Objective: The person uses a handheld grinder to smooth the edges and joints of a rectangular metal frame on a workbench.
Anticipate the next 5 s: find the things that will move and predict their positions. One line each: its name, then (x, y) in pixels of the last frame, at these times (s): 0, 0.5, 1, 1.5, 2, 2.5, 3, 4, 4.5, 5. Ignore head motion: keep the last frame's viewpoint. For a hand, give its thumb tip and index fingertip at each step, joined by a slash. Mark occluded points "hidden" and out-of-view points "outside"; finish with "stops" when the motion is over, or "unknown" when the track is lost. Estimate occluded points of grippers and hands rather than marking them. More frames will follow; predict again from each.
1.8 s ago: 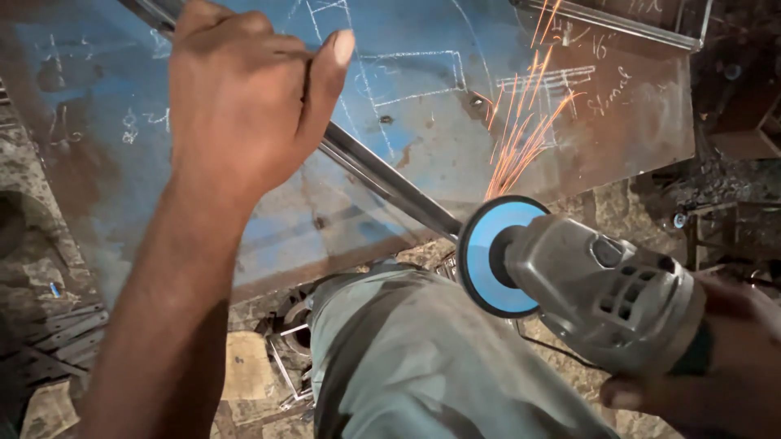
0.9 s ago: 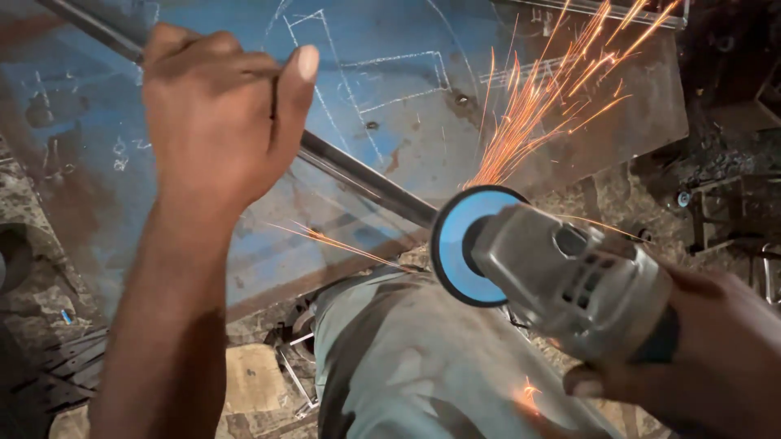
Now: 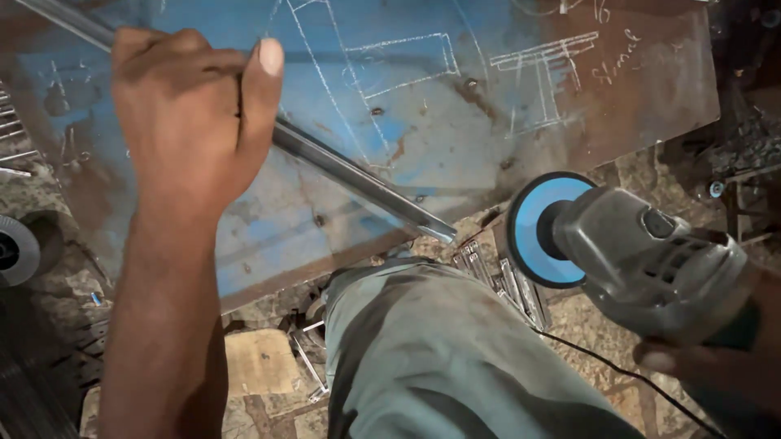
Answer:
angle grinder with blue disc: (641, 262) (563, 280) (564, 264) (584, 277) (657, 319) (631, 321) (603, 297) (590, 305) (580, 307) (632, 304)
rectangular metal tube frame: (281, 134) (283, 132) (283, 134) (288, 137) (254, 103) (298, 186) (335, 193) (360, 210) (352, 211) (372, 186)
left hand: (262, 60)/(245, 113) (277, 46)/(245, 109) (277, 50)/(247, 105) (273, 55)/(251, 107) (307, 36)/(273, 89) (384, 156)/(340, 193) (380, 203)/(344, 235) (405, 227)/(369, 250) (402, 234)/(368, 259) (398, 193)/(360, 217)
right hand: (643, 361)/(650, 302) (575, 386)/(590, 273) (591, 381)/(581, 285) (590, 384)/(599, 301) (624, 391)/(644, 352) (589, 366)/(611, 331) (559, 354)/(586, 309) (540, 358)/(565, 317) (535, 363)/(564, 324) (579, 336)/(603, 308)

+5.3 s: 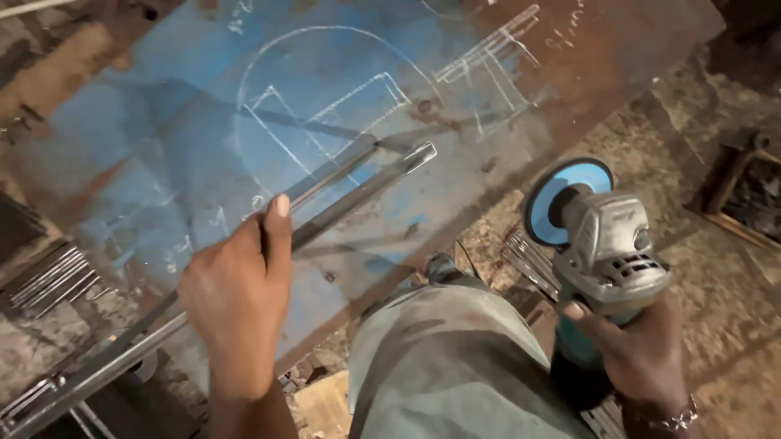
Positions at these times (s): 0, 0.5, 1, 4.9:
rectangular metal tube frame: (244, 250) (201, 238) (193, 215) (213, 230)
left hand: (278, 204)/(265, 237) (220, 149)/(207, 195) (185, 114)/(183, 157) (290, 193)/(271, 149)
right hand: (570, 310)/(581, 276) (571, 304)/(579, 272) (584, 307)/(601, 267) unknown

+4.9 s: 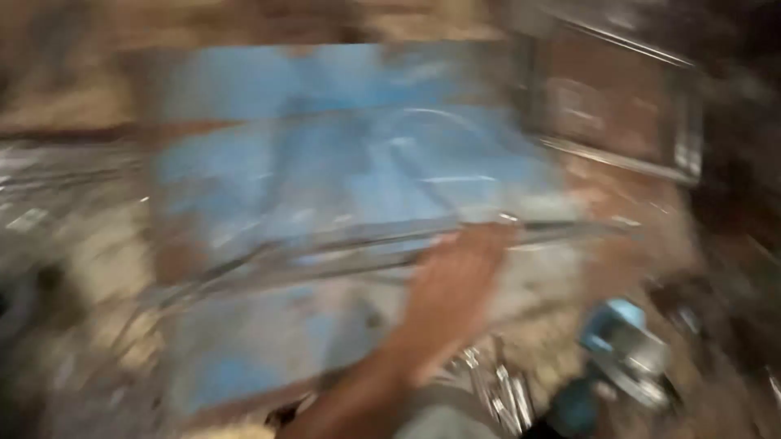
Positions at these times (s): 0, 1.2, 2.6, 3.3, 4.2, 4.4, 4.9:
angle grinder with blue disc: hidden (621, 412) (629, 407) (623, 390) (608, 330) (620, 344) (561, 358)
rectangular metal tube frame: (390, 250) (443, 236) (325, 186) (379, 258) (410, 257) (414, 234) (408, 163)
left hand: (499, 267)/(505, 230) (451, 202)/(459, 172) (414, 253)/(395, 234) (420, 266)/(410, 257) (458, 270)/(436, 260) (477, 219)/(437, 210) (464, 108)/(420, 123)

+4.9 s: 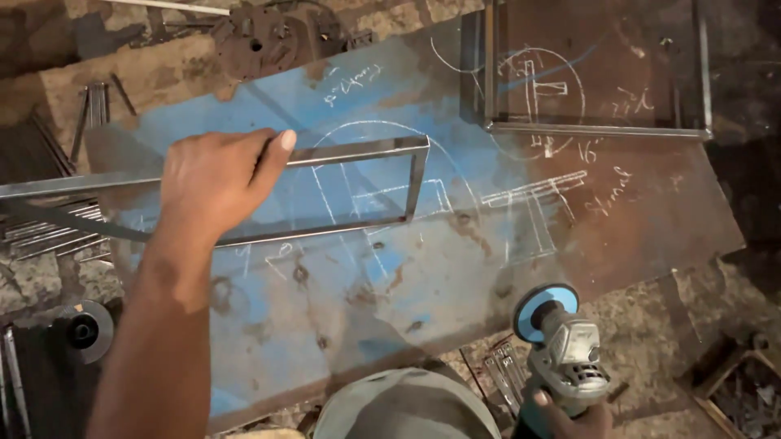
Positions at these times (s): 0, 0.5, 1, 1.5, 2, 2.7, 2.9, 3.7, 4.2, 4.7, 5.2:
angle grinder with blue disc: (565, 360) (554, 350) (553, 349) (572, 356) (595, 380) (575, 386) (572, 384) (589, 380) (584, 397) (576, 398) (588, 399)
rectangular metal tube frame: (250, 201) (263, 174) (257, 172) (251, 160) (244, 209) (232, 297) (239, 302) (207, 225) (241, 267) (249, 271) (245, 175)
left hand: (289, 138)/(266, 159) (297, 109)/(277, 136) (298, 92)/(282, 123) (304, 81)/(277, 68) unknown
right hand: (542, 394)/(565, 367) (536, 389)/(551, 354) (537, 386)/(558, 350) (547, 396)/(560, 367) (562, 412)/(582, 380) (545, 417)/(560, 391) (539, 414)/(556, 385) (555, 410)/(567, 389) (549, 425)/(572, 399) (543, 427)/(569, 400) (550, 428)/(572, 400)

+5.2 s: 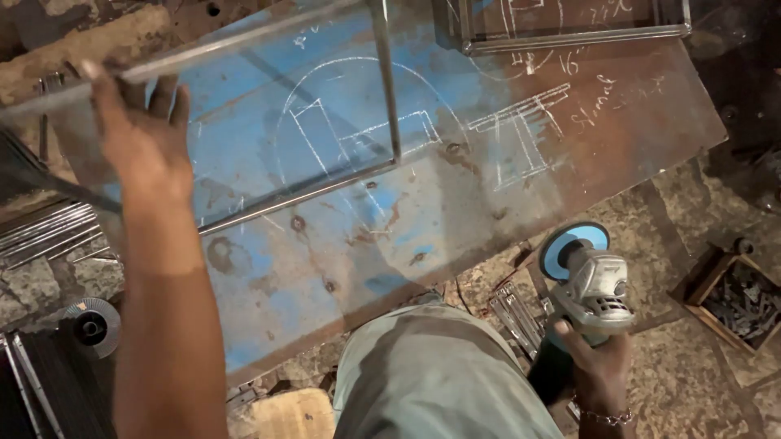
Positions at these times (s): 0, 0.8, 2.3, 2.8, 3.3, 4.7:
angle grinder with blue disc: (591, 293) (609, 296) hidden hidden hidden (585, 337)
rectangular metal tube frame: (226, 122) (280, 118) (287, 174) (292, 157) (283, 161) (282, 219)
left hand: (82, 77)/(117, 69) (337, 190)/(327, 177) (327, 132)/(309, 121) (350, 107)/(313, 91) (359, 110)/(318, 91) (273, 215)/(256, 202)
right hand: (559, 326)/(576, 299) (579, 325)/(594, 301) unknown

